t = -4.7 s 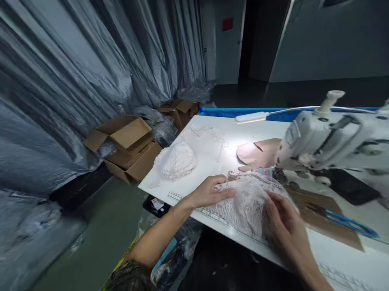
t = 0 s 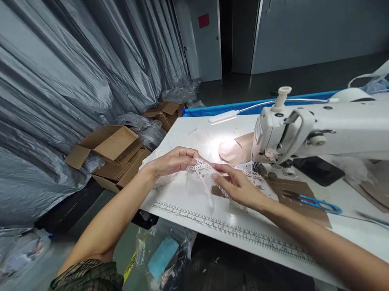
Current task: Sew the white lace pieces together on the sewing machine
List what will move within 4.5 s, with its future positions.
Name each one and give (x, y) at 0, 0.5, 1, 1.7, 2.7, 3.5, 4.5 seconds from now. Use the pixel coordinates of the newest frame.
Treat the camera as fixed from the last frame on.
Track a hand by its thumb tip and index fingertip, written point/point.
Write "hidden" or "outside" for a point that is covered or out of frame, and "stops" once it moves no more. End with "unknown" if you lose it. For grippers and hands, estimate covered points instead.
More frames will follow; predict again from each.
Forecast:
white lace panel: (202, 174) (213, 197) (252, 226) (252, 218) (261, 220) (263, 240) (209, 212)
left hand: (200, 163)/(194, 167) (210, 177)/(212, 186) (212, 205)/(212, 187) (258, 252)/(261, 234) (269, 259)/(273, 245) outside/(251, 213) (216, 185)/(212, 182)
right hand: (212, 175)/(208, 171) (204, 204)/(206, 179) (250, 205)/(248, 206) (269, 202)/(263, 205) (282, 209)/(267, 204) (258, 229)/(252, 222) (216, 198)/(218, 205)

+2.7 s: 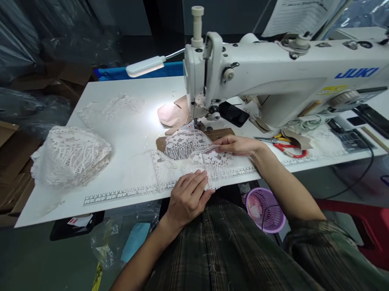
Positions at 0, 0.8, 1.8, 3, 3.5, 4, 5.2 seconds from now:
white lace panel: (204, 167) (201, 181) (157, 182) (153, 173) (162, 172) (161, 172) (160, 169)
left hand: (212, 191)/(213, 180) (234, 210)/(191, 163) (159, 154)/(157, 153) (153, 158)/(156, 155) (156, 162)/(151, 164) (154, 159)/(147, 160) (152, 156)/(146, 157)
right hand: (215, 152)/(206, 153) (197, 172)/(194, 170) (158, 164)/(164, 171) (153, 160)/(156, 141) (162, 161)/(165, 162) (163, 159)/(166, 163) (164, 159)/(164, 150)

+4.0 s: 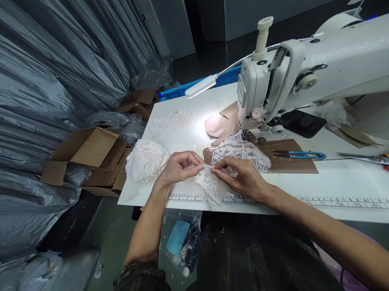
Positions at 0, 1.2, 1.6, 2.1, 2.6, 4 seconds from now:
white lace panel: (211, 184) (210, 180) (210, 177) (211, 178) (210, 177) (208, 174)
left hand: (205, 170)/(199, 170) (203, 167)/(198, 167) (201, 166)/(196, 166) (202, 165)/(194, 156) (203, 164)/(197, 154) (199, 161)/(193, 148)
right hand: (214, 172)/(216, 175) (215, 171)/(215, 162) (216, 169)/(214, 159) (217, 168)/(215, 162) (218, 167)/(214, 163) (214, 165)/(212, 160)

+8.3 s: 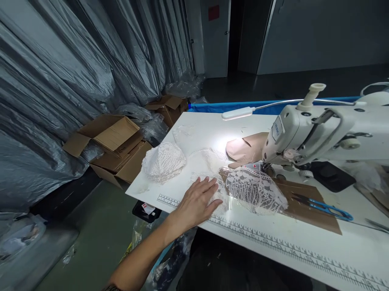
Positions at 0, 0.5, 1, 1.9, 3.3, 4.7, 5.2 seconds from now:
white patterned lace cup piece: (255, 188) (255, 188) (255, 188) (255, 188) (255, 188) (243, 185) (259, 186)
white lace panel: (219, 196) (219, 196) (217, 170) (230, 204) (228, 207) (234, 184) (210, 190)
sheer white mesh piece: (204, 162) (200, 161) (209, 151) (216, 156) stops
left hand: (221, 203)/(221, 187) (220, 199)/(220, 184) (221, 157)/(224, 151) (208, 180)/(208, 168) (233, 190)/(234, 183) (237, 171)/(234, 156) (231, 177)/(232, 169)

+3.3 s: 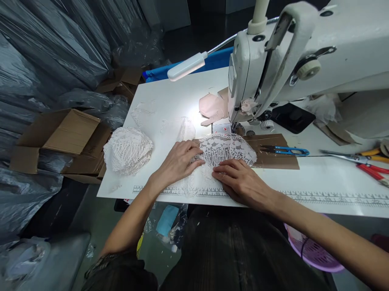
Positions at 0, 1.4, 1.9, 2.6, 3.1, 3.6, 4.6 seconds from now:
white patterned lace cup piece: (226, 150) (212, 154) (227, 151) (211, 151) stops
white lace panel: (201, 179) (201, 156) (176, 171) hidden hidden hidden hidden
blue thread snips: (286, 150) (286, 150) (286, 150) (286, 150) (281, 137) (277, 126) (297, 153)
left hand: (203, 162)/(204, 155) (200, 142)/(195, 126) (195, 151)/(198, 141) (214, 155)/(218, 150) (230, 130)/(230, 130) (226, 127)/(232, 126) unknown
right hand: (225, 182)/(212, 178) (210, 148)/(204, 147) (214, 200)/(203, 195) (234, 169)/(221, 164) (252, 141)/(239, 143) (266, 130)/(257, 134) (260, 141)/(249, 143)

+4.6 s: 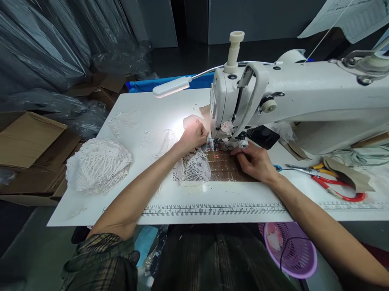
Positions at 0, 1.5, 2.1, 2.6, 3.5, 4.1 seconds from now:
white patterned lace cup piece: (194, 167) (184, 169) (177, 170) (176, 168) (199, 165) (201, 160)
right hand: (239, 157)/(230, 158) (185, 159)/(187, 164) (179, 160)/(183, 165) (175, 164)/(179, 168) (224, 161)/(216, 161) (222, 167)/(211, 164)

